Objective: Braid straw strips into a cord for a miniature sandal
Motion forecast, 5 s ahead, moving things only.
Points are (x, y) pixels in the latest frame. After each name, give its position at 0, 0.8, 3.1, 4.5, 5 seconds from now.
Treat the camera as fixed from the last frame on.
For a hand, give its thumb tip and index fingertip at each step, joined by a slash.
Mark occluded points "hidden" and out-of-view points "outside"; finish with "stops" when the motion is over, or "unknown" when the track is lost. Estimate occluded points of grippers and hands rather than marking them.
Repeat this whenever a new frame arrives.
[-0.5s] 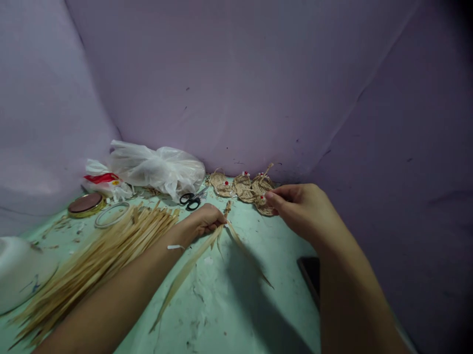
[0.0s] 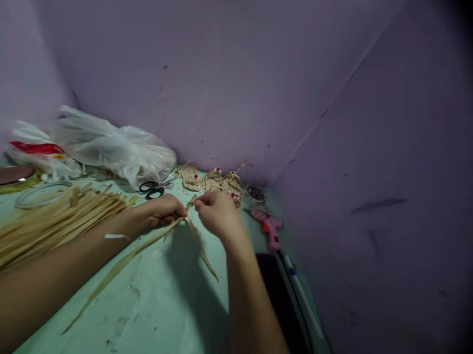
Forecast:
right hand: (198, 205)/(194, 209) (184, 212)/(182, 210) (178, 220)/(179, 224) (91, 205)/(96, 214) (85, 201)/(86, 208)

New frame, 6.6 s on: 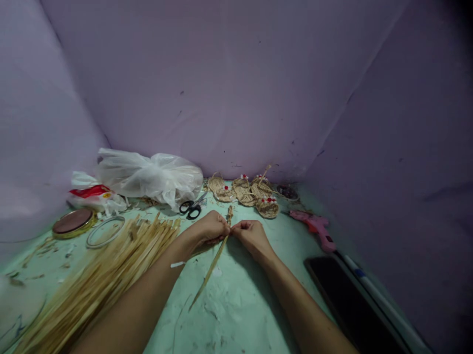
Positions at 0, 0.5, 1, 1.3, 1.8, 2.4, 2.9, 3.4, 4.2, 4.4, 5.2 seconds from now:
right hand: (233, 231)/(231, 234) (232, 232)/(233, 234) (235, 232)/(234, 235) (235, 231)/(234, 234) (236, 231)/(234, 234) (237, 241)/(228, 245) (238, 234)/(231, 235) (233, 233)/(236, 236) (237, 235)/(236, 235) (236, 235)/(234, 235) (232, 239)/(233, 240)

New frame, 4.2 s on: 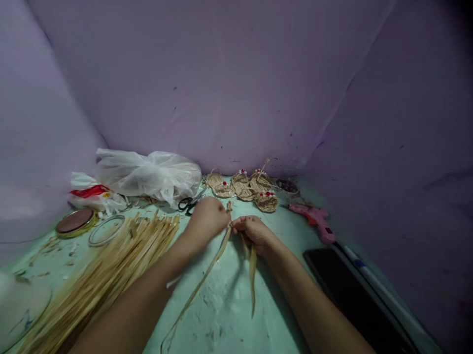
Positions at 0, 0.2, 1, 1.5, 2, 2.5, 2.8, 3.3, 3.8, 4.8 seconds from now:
left hand: (230, 225)/(230, 226) (231, 225)/(234, 231) (229, 228)/(227, 230) (231, 229)/(228, 231) (224, 232)/(223, 234) (227, 239)/(226, 238) (233, 238)/(233, 237) (232, 230)/(231, 235) unknown

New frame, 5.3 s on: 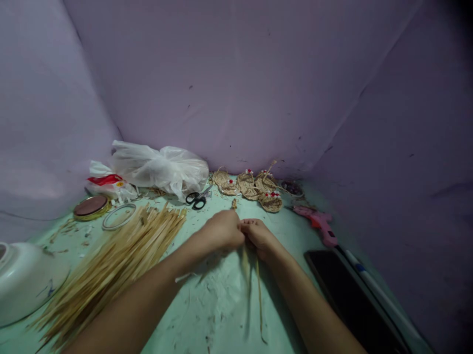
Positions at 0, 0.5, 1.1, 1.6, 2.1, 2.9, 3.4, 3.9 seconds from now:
braided straw cord: (234, 208) (235, 221) stops
right hand: (237, 230)/(239, 232) (237, 229)/(239, 233) (239, 236)/(239, 238) (242, 229)/(243, 234) (235, 232)/(235, 234) (237, 233)/(237, 233) (238, 233)/(234, 236) (239, 241)/(239, 241)

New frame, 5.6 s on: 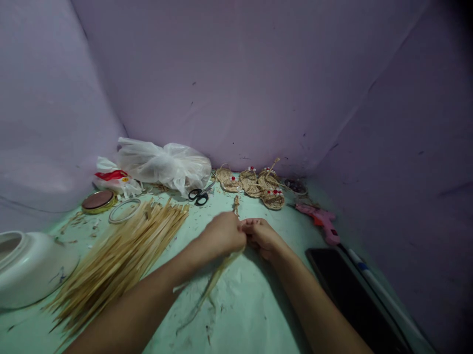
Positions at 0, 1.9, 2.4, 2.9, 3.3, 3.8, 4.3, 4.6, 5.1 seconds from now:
single straw strip: hidden (145, 259) (135, 246) (286, 270) (256, 277) (259, 279) (258, 281) (257, 283) (253, 285)
right hand: (241, 230)/(239, 230) (162, 223)/(171, 230) (151, 207)/(159, 210) (251, 213)/(252, 209) (243, 223)/(244, 230) (239, 230)/(238, 236) (243, 230)/(238, 233) (241, 230)/(238, 234) (241, 232)/(245, 240)

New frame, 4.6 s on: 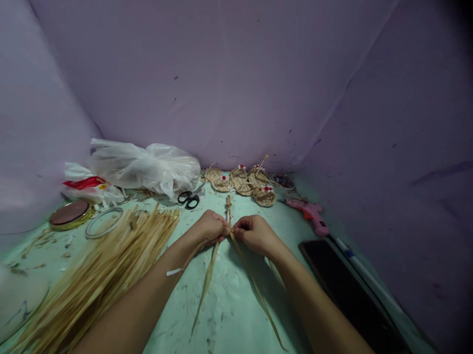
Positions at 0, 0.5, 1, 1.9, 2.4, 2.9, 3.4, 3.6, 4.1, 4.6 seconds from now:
right hand: (235, 232)/(233, 236) (236, 233)/(241, 242) (233, 234)/(234, 238) (246, 228)/(240, 223) (230, 234)/(231, 237) (232, 235)/(232, 236) (237, 237)/(234, 236) (237, 237)/(235, 236) (239, 237)/(234, 237) (233, 251)/(230, 249)

